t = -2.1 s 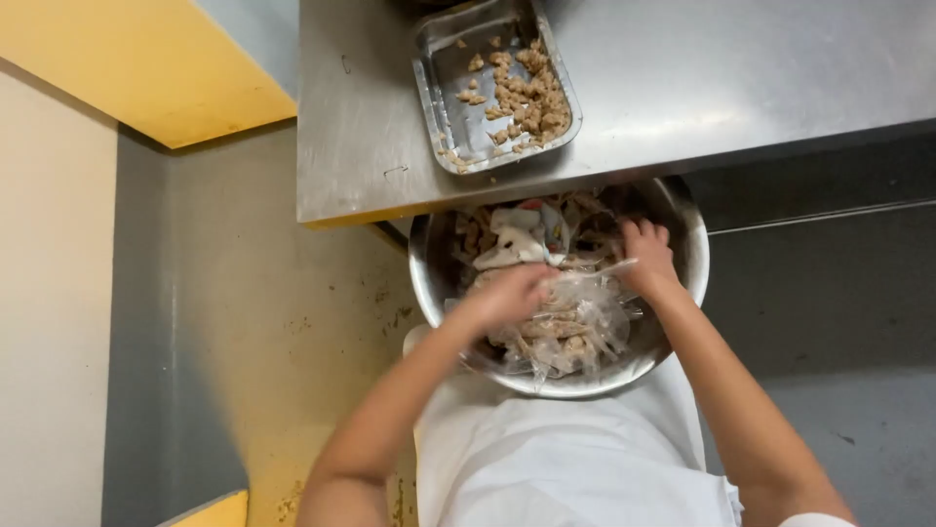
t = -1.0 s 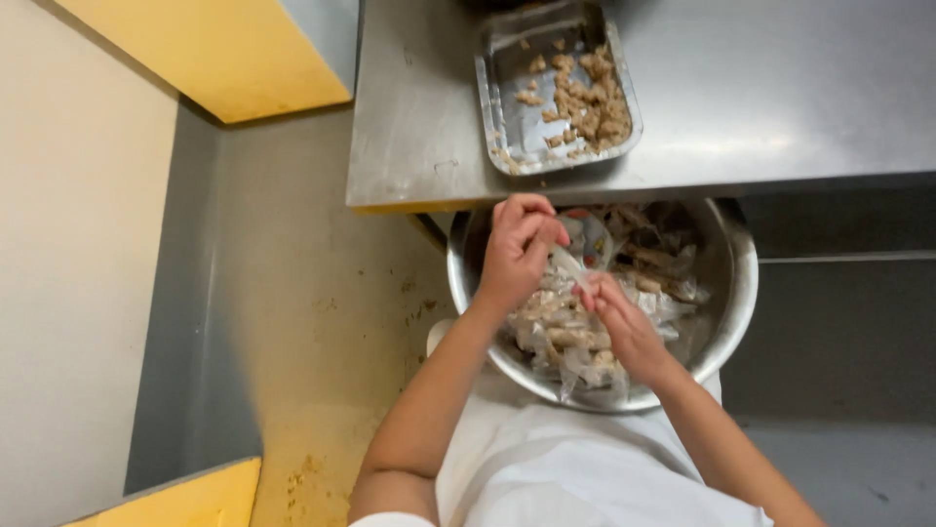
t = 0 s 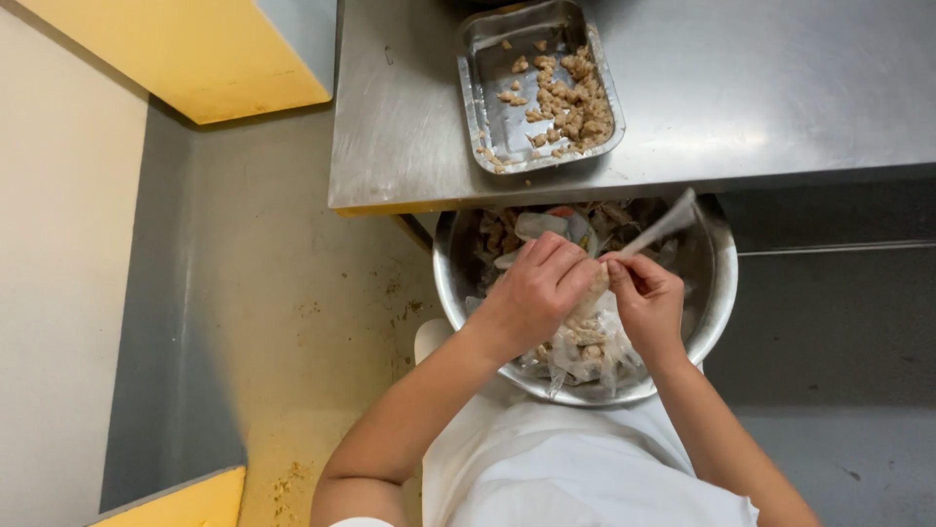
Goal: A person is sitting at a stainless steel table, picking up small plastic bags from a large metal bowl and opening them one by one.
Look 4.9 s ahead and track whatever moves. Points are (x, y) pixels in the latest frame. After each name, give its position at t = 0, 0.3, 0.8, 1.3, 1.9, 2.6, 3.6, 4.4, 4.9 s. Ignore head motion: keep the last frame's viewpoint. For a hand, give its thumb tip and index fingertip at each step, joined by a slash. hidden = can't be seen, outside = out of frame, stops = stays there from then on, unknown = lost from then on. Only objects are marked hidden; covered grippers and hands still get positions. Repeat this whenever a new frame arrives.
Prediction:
sausage in small plastic bag: (601, 275) (599, 274) (589, 274) (588, 288) (582, 287) (662, 295) (562, 284) (567, 287) (606, 307)
left hand: (584, 267)/(590, 275) (583, 274)/(590, 288) (487, 200)/(509, 203) (596, 253)/(597, 229) (571, 297)/(588, 265) (499, 160)/(526, 157) (558, 276)/(557, 270) (561, 287)/(559, 285) (553, 271)/(551, 265)
right hand: (609, 260)/(603, 260) (606, 262)/(601, 271) (611, 262)/(607, 271) (593, 253)/(579, 258) (572, 280)/(568, 302) (679, 303)/(662, 318) (569, 290)/(570, 280) (568, 289)/(567, 285) (604, 283)/(593, 281)

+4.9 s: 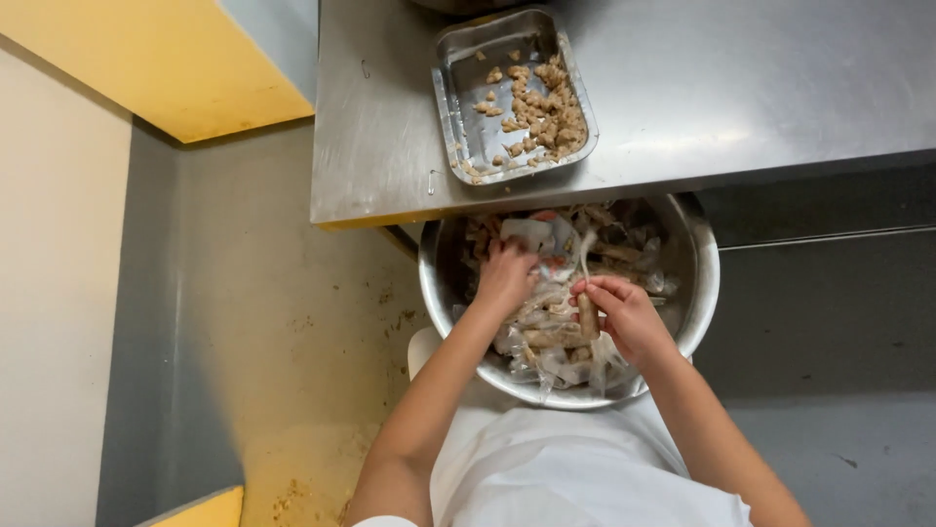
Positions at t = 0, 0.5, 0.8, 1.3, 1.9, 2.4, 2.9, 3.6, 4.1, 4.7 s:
white cloth with colored print: (541, 242) (524, 275) (538, 255) (580, 260) (577, 270) stops
metal safety pin: (431, 181) (431, 181) (431, 181) (431, 181) (431, 181) (431, 181) (431, 181) (431, 181) (485, 234) (573, 283)
sausage in small plastic bag: (588, 310) (592, 299) (594, 294) (596, 287) (600, 294) hidden hidden hidden hidden hidden
sausage in small plastic bag: hidden hidden hidden hidden hidden hidden (551, 297) (539, 295) (556, 283) (568, 275)
left hand: (537, 276)/(534, 270) (497, 276)/(493, 291) (540, 283)/(512, 234) (594, 296)/(587, 294) (593, 327)/(591, 324) (482, 18)/outside (550, 238)/(565, 253) (455, 202)/(446, 180) (465, 233)/(481, 228) (555, 284)/(569, 282)
right hand: (585, 286)/(574, 285) (523, 319)/(517, 314) (546, 275)/(539, 265) (601, 250)/(604, 247) (606, 276)/(602, 273) (554, 229)/(548, 210) (551, 278)/(541, 274) (551, 308)/(540, 319) (579, 263)/(574, 261) (567, 263)/(564, 275)

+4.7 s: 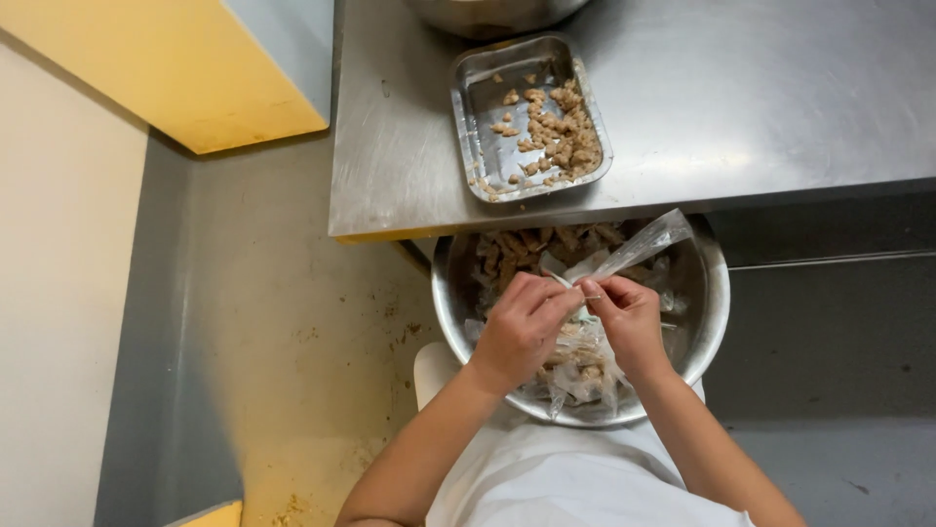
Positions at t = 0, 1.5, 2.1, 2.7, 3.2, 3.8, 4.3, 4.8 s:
white cloth with colored print: (576, 275) (576, 275) (576, 275) (576, 275) (576, 275) (589, 277) (583, 287) (593, 295)
metal safety pin: (589, 297) (436, 178) stops
sausage in small plastic bag: (582, 290) (546, 344) (549, 334) (553, 344) (609, 362) (602, 345) (593, 330) (642, 325)
left hand: (571, 297)/(585, 296) (539, 318)/(547, 330) (552, 339)/(552, 339) (546, 346)/(552, 347) (555, 274)/(561, 269) (597, 323)/(595, 309) (557, 329)/(554, 335) (601, 306)/(598, 305)
right hand: (580, 277)/(577, 290) (556, 323)/(555, 326) (560, 333)/(551, 323) (556, 346)/(552, 346) (609, 332)/(596, 332) (604, 328)/(591, 325) (592, 327)/(583, 332) (652, 324)/(637, 328)

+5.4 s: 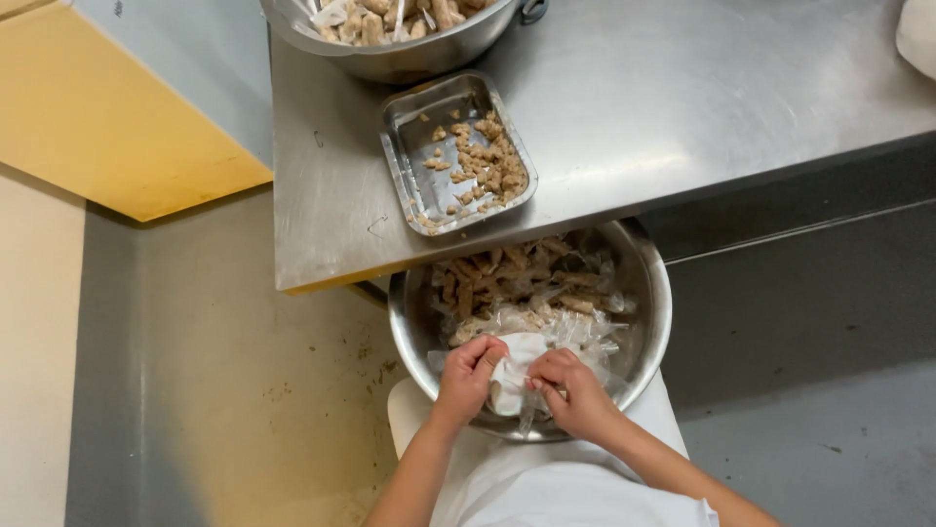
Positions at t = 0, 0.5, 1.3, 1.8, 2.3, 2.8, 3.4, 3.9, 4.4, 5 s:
white cloth with colored print: (515, 369) (548, 398) stops
metal safety pin: (377, 225) (377, 225) (377, 225) (377, 225) (377, 225) (377, 225) (386, 266) (522, 310) (382, 226) (374, 237)
sausage in small plastic bag: (529, 395) (566, 315) hidden hidden hidden hidden hidden hidden hidden hidden
sausage in small plastic bag: hidden hidden hidden (555, 318) (529, 386) (500, 352) (520, 325) (535, 340) (546, 333) (532, 345)
left hand: (503, 347)/(505, 360) (602, 374)/(582, 317) (448, 111)/(391, 35) (539, 296)/(548, 284) (513, 303)/(523, 331) (482, 304)/(493, 324) (380, 268)/(387, 261) (508, 309)/(505, 324) (375, 223)/(373, 205) (521, 327)/(539, 306)
right hand: (536, 382)/(531, 391) (584, 336)/(577, 322) (561, 310)/(559, 299) (557, 334)/(545, 316) (530, 352)/(513, 355) (514, 355)/(508, 374) (537, 320)/(536, 329) (544, 303)/(536, 307) (555, 302)/(545, 322) (534, 334)/(529, 347)

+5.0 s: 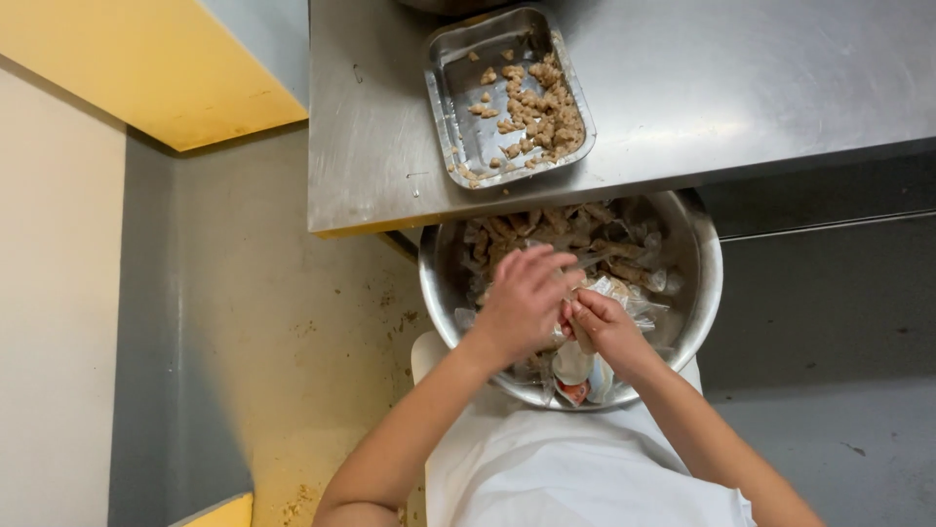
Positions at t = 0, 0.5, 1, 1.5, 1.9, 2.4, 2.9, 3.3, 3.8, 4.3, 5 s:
white cloth with colored print: (581, 370) (581, 370) (581, 370) (581, 370) (581, 370) (581, 370) (581, 370) (581, 370) (587, 367) (553, 337) (521, 252)
sausage in small plastic bag: (570, 315) (584, 308) (623, 299) (557, 313) (570, 308) (558, 319) (574, 308) (597, 356) (645, 338) (573, 327) (583, 231)
left hand: (562, 295)/(585, 275) (569, 322)/(564, 311) (464, 214)/(469, 173) (537, 302)/(547, 322) (563, 314)/(561, 305) (552, 315)/(549, 309) (566, 307)/(571, 304) (461, 207)/(488, 170) (588, 361)/(588, 327) (555, 314)/(558, 318) (570, 251)/(569, 232)
right hand: (573, 303)/(565, 315) (584, 316)/(584, 322) (627, 308)/(621, 312) (562, 299)/(557, 293) (571, 306)/(571, 298) (558, 312)/(563, 301) (569, 319)/(561, 324) (602, 324)/(590, 328) (652, 315)/(636, 316) (567, 342)/(559, 341) (650, 264)/(652, 244)

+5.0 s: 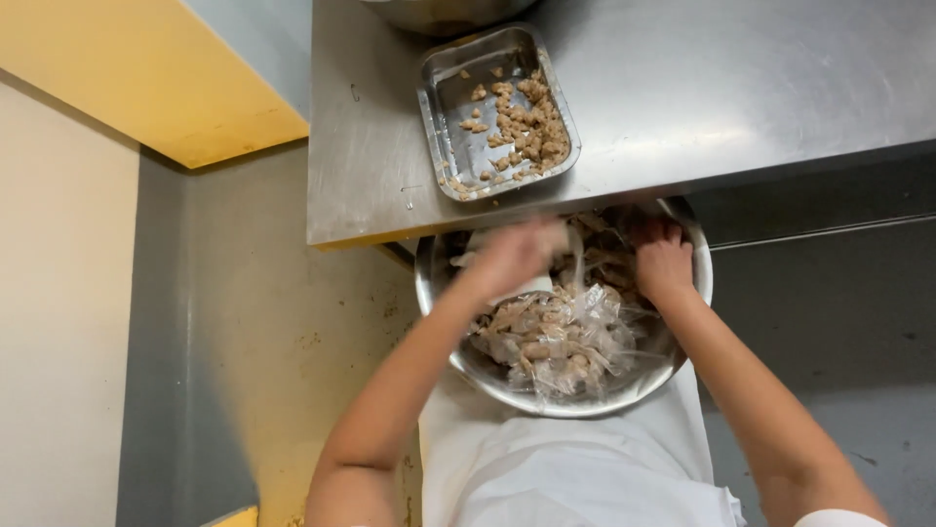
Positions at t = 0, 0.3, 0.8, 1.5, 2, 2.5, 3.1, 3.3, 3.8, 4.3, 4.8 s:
metal safety pin: (409, 196) (409, 196) (409, 196) (411, 231) (574, 302) (484, 237) (402, 177) stops
sausage in small plastic bag: hidden (620, 273) (575, 300) (577, 312) (567, 309) (569, 302) (570, 302) (550, 306) (547, 310) (553, 314) (547, 326)
left hand: (552, 261)/(552, 243) (603, 301)/(603, 244) (575, 257)/(585, 288) (414, 234)/(410, 216) (559, 299)/(569, 295) (435, 209)/(438, 213) (574, 305)/(572, 324) (538, 298)/(545, 296) (548, 295)/(544, 308) (548, 322)/(547, 318) (541, 324)/(543, 320)
right hand: (641, 273)/(642, 253) (627, 268)/(624, 261) (579, 317)/(563, 317) (585, 315)/(575, 317) (578, 288)/(575, 282) (588, 284)/(579, 284) (548, 292)/(559, 286) (562, 293)/(558, 293) (548, 320)/(551, 306) (558, 310)/(552, 299) (549, 325)/(547, 324)

